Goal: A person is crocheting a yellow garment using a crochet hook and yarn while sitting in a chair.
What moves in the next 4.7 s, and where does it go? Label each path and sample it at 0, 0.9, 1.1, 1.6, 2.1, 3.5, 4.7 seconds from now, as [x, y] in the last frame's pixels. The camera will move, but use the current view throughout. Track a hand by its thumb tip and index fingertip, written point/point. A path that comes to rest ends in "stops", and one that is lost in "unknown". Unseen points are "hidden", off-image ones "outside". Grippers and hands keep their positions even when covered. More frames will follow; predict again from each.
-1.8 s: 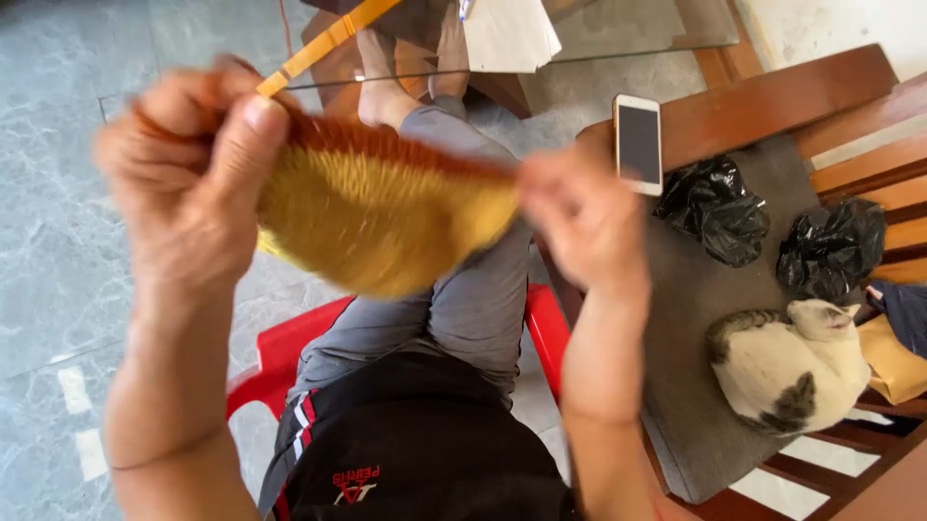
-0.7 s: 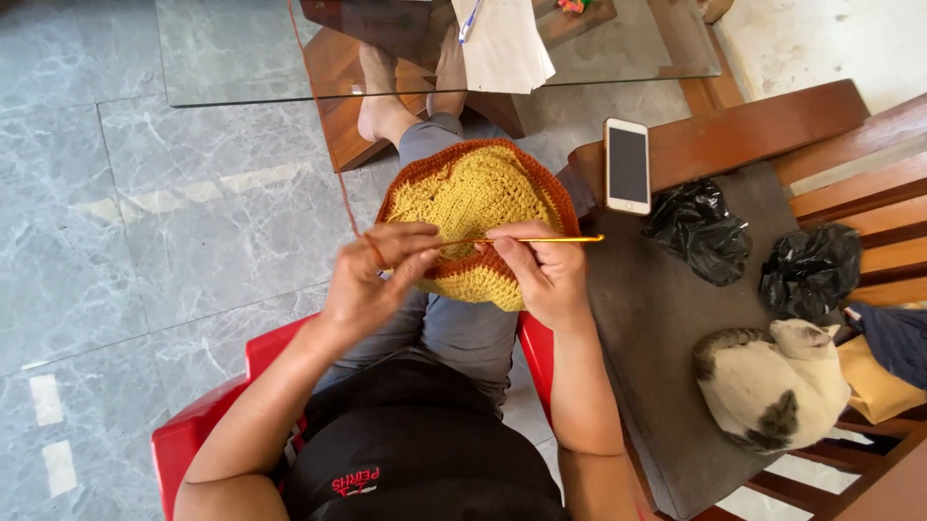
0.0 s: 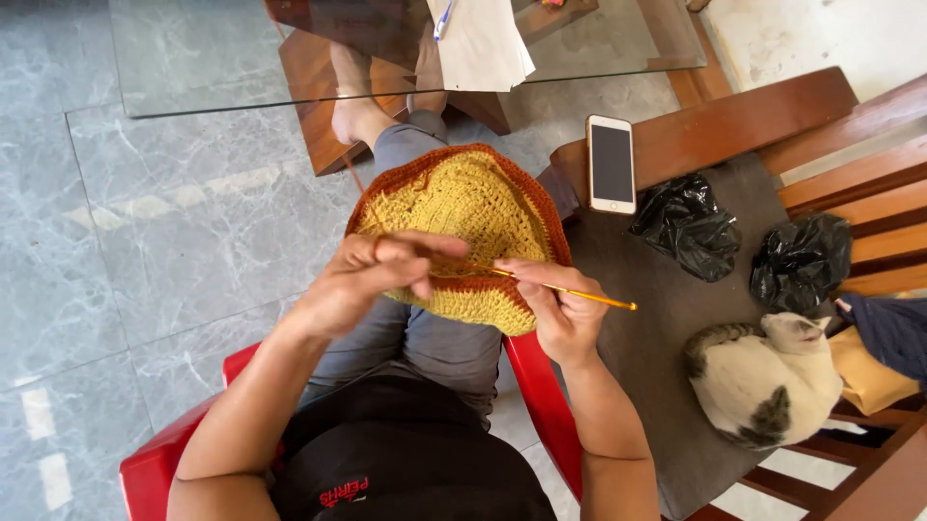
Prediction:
gold crochet hook: [562, 288] [574, 273] [577, 294] [540, 323] [534, 301] [556, 281] [524, 310]
rust-colored yarn strand: [359, 191] [383, 187] [382, 193] [379, 187] stops
left hand: [421, 263]/[433, 297] [482, 300]/[477, 233] [482, 299]/[472, 241] [485, 299]/[474, 238] [491, 298]/[476, 242] [480, 297]/[480, 271] [490, 303]/[448, 194]
right hand: [520, 279]/[514, 270] [567, 277]/[548, 274] [550, 292]/[540, 286] [514, 310]/[505, 309] [507, 289]/[509, 286] [560, 279]/[541, 279] [505, 311]/[506, 304]

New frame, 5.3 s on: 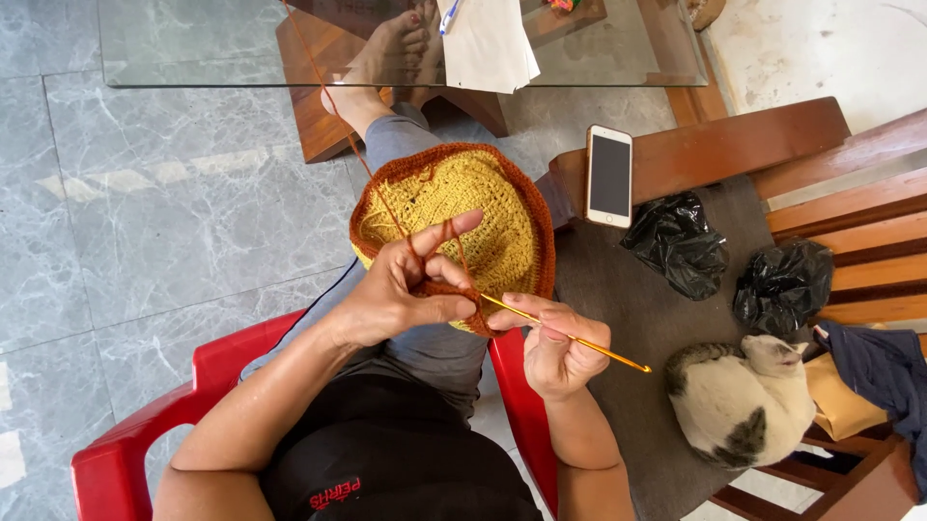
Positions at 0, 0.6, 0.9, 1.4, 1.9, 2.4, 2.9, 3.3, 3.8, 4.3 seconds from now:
gold crochet hook: [563, 333] [531, 326] [549, 286] [561, 288] [542, 343] [542, 345] [553, 293] [551, 279] [572, 293] [528, 323]
rust-colored yarn strand: [375, 188] [370, 185] [374, 185] [370, 188] [363, 188] [368, 189] [380, 193] [337, 190] [380, 183] [380, 182]
left hand: [472, 318]/[477, 218] [477, 308]/[476, 228] [473, 302]/[475, 231] [467, 295]/[473, 240] [473, 293]/[476, 255] [467, 294]/[470, 253] [484, 314]/[492, 278] [449, 268]/[446, 218] [444, 327]/[485, 251] [497, 303]/[460, 214]
right hand: [560, 335]/[551, 324] [518, 314]/[519, 304] [558, 288]/[540, 280] [574, 292]/[557, 288] [519, 324]/[515, 315] [536, 340]/[530, 332] [556, 291]/[542, 287] [557, 279]/[546, 280] [571, 297]/[559, 292] [503, 301]/[510, 299]

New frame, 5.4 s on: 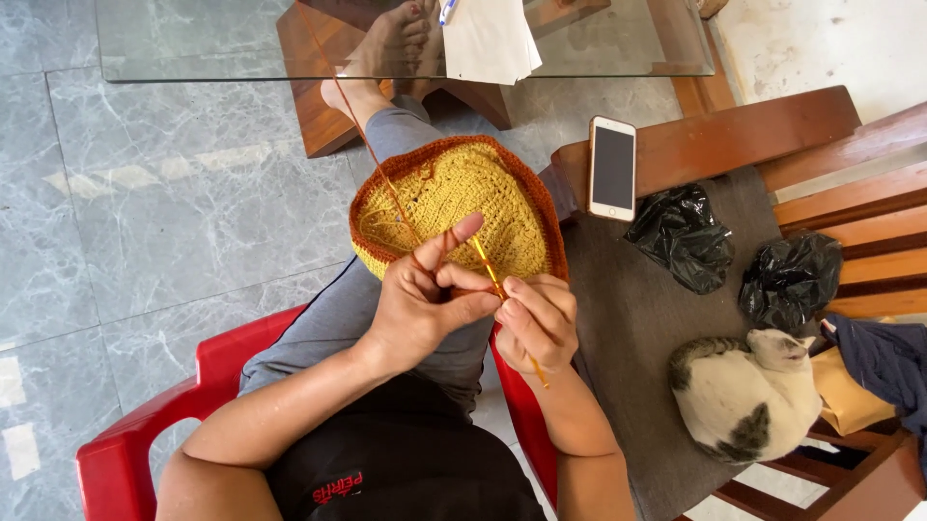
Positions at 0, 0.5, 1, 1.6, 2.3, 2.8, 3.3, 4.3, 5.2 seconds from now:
gold crochet hook: [510, 310] [564, 331] [573, 307] [545, 275] [522, 323] [556, 284] [564, 294] [568, 321] [555, 274]
rust-colored yarn strand: [384, 177] [377, 177] [379, 180] [330, 188] [375, 183] [376, 181] [371, 181] [377, 181] [378, 175]
left hand: [497, 306]/[480, 221] [472, 296]/[481, 248] [476, 309]/[479, 277] [442, 250]/[440, 228] [491, 313]/[450, 196] [474, 300]/[469, 220] [470, 297]/[466, 230] [473, 297]/[470, 230] [476, 307]/[473, 224]
right hand: [497, 304]/[500, 312] [559, 332]/[555, 326] [578, 307]/[566, 302] [546, 272]/[541, 274] [501, 302]/[507, 303] [560, 284]/[556, 280] [566, 294]/[559, 295] [558, 315]/[563, 316] [561, 275]/[556, 274]

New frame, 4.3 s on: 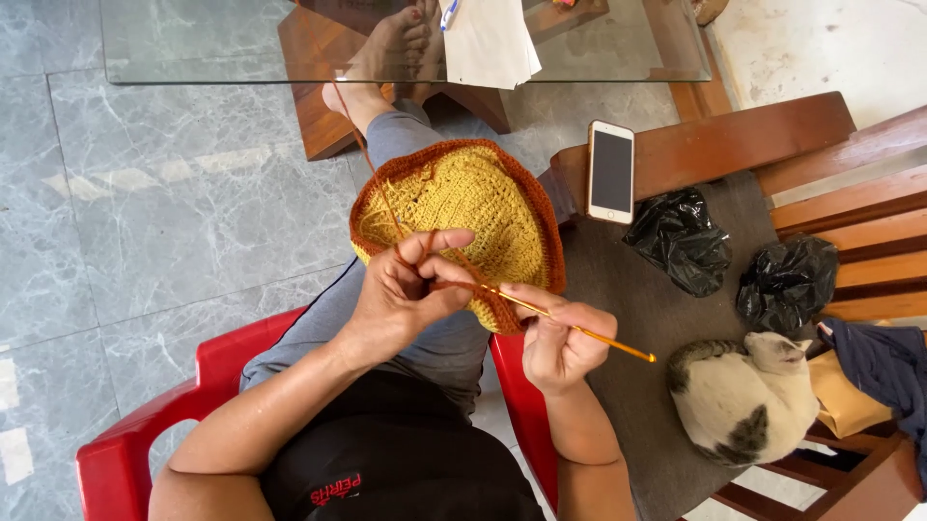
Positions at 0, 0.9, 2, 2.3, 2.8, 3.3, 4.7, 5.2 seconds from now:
gold crochet hook: [566, 321] [553, 275] [566, 303] [558, 295] [555, 330] [552, 319] [530, 331] [531, 316]
left hand: [472, 298]/[469, 231] [475, 307]/[472, 226] [472, 288]/[471, 238] [474, 294]/[481, 274] [503, 314]/[491, 227] [481, 309]/[476, 230] [507, 308]/[456, 208] [495, 318]/[463, 213]
right hand: [556, 315]/[562, 317] [560, 276]/[555, 275] [566, 298]/[559, 300] [549, 290]/[550, 287] [544, 320]/[556, 320] [541, 307]/[543, 311] [516, 309]/[523, 312] [511, 310]/[521, 307]

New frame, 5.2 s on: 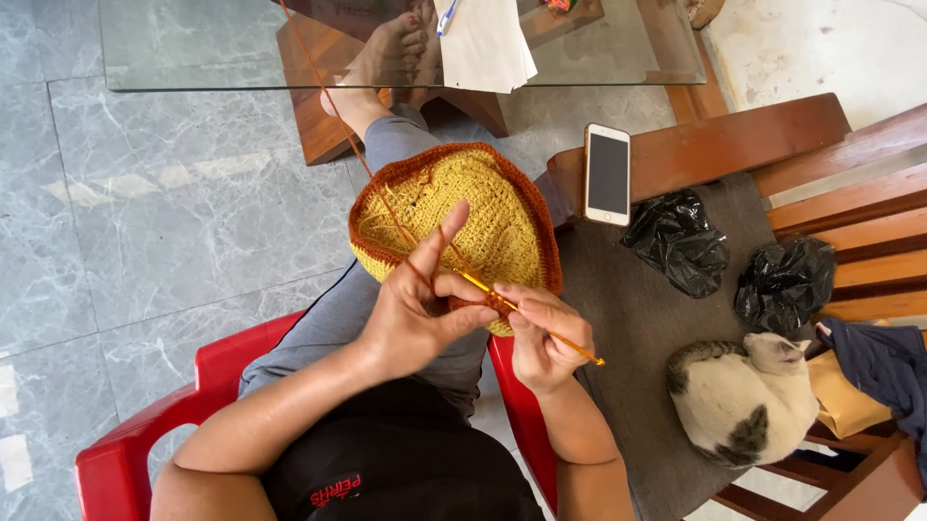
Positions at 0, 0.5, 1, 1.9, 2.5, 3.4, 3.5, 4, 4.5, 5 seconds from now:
gold crochet hook: [530, 317] [562, 326] [554, 306] [540, 306] [537, 271] [500, 318] [506, 322] [560, 331] [551, 293] [562, 297]
left hand: [494, 319]/[462, 214] [472, 312]/[470, 218] [490, 316]/[490, 241] [467, 304]/[466, 233] [470, 305]/[471, 246] [475, 300]/[466, 233] [469, 297]/[462, 232] [465, 302]/[467, 279] [475, 325]/[477, 300] [476, 367]/[464, 209]
right hand: [510, 311]/[520, 307] [555, 321]/[552, 320] [554, 300]/[549, 298] [522, 295]/[523, 292] [543, 271]/[537, 269] [485, 312]/[493, 319] [491, 318]/[499, 322] [556, 330]/[554, 331] [543, 292]/[543, 291] [547, 299]/[544, 298]

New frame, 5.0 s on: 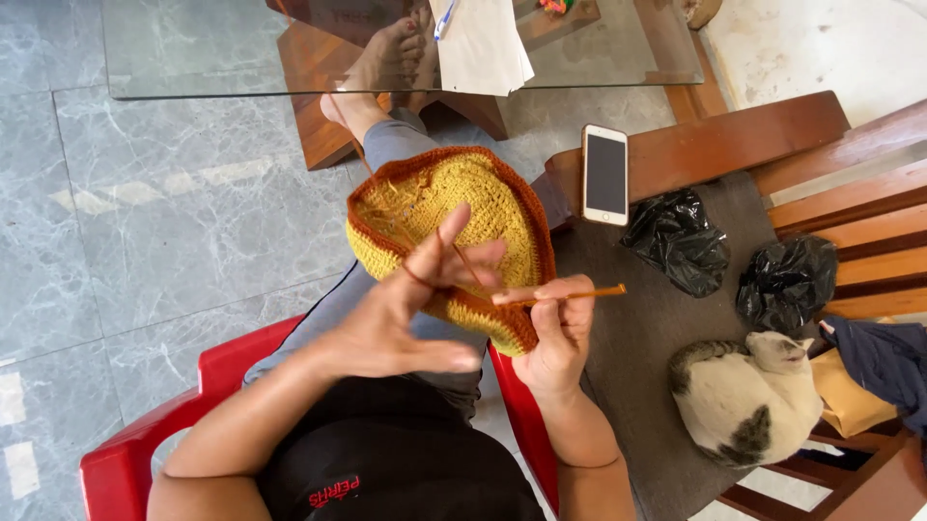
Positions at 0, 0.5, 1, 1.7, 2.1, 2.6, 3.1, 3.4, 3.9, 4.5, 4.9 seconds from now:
gold crochet hook: [559, 295] [506, 327] [568, 326] [514, 319] [571, 337] [564, 306] [541, 286] [556, 309] [552, 292] [562, 327] [493, 317]
rust-colored yarn strand: [375, 185] [377, 189] [359, 188] [385, 189] [371, 190] [371, 190] [330, 198] [369, 191] [378, 187] [371, 187] [380, 187]
left hand: [473, 365]/[460, 209] [495, 319]/[455, 209] [470, 306]/[463, 231] [488, 320]/[479, 235] [463, 315]/[476, 260] [478, 313]/[486, 258] [425, 292]/[407, 312] [477, 355]/[480, 233] [472, 317]/[471, 235] [475, 305]/[477, 244] [479, 301]/[471, 235]
right hand: [545, 298]/[542, 297] [502, 327]/[508, 328] [571, 327]/[568, 326] [506, 314]/[507, 319] [567, 339]/[563, 334] [564, 304]/[560, 299] [543, 286]/[541, 284] [548, 303]/[553, 301] [554, 291]/[546, 286] [545, 313]/[545, 307] [490, 317]/[481, 329]

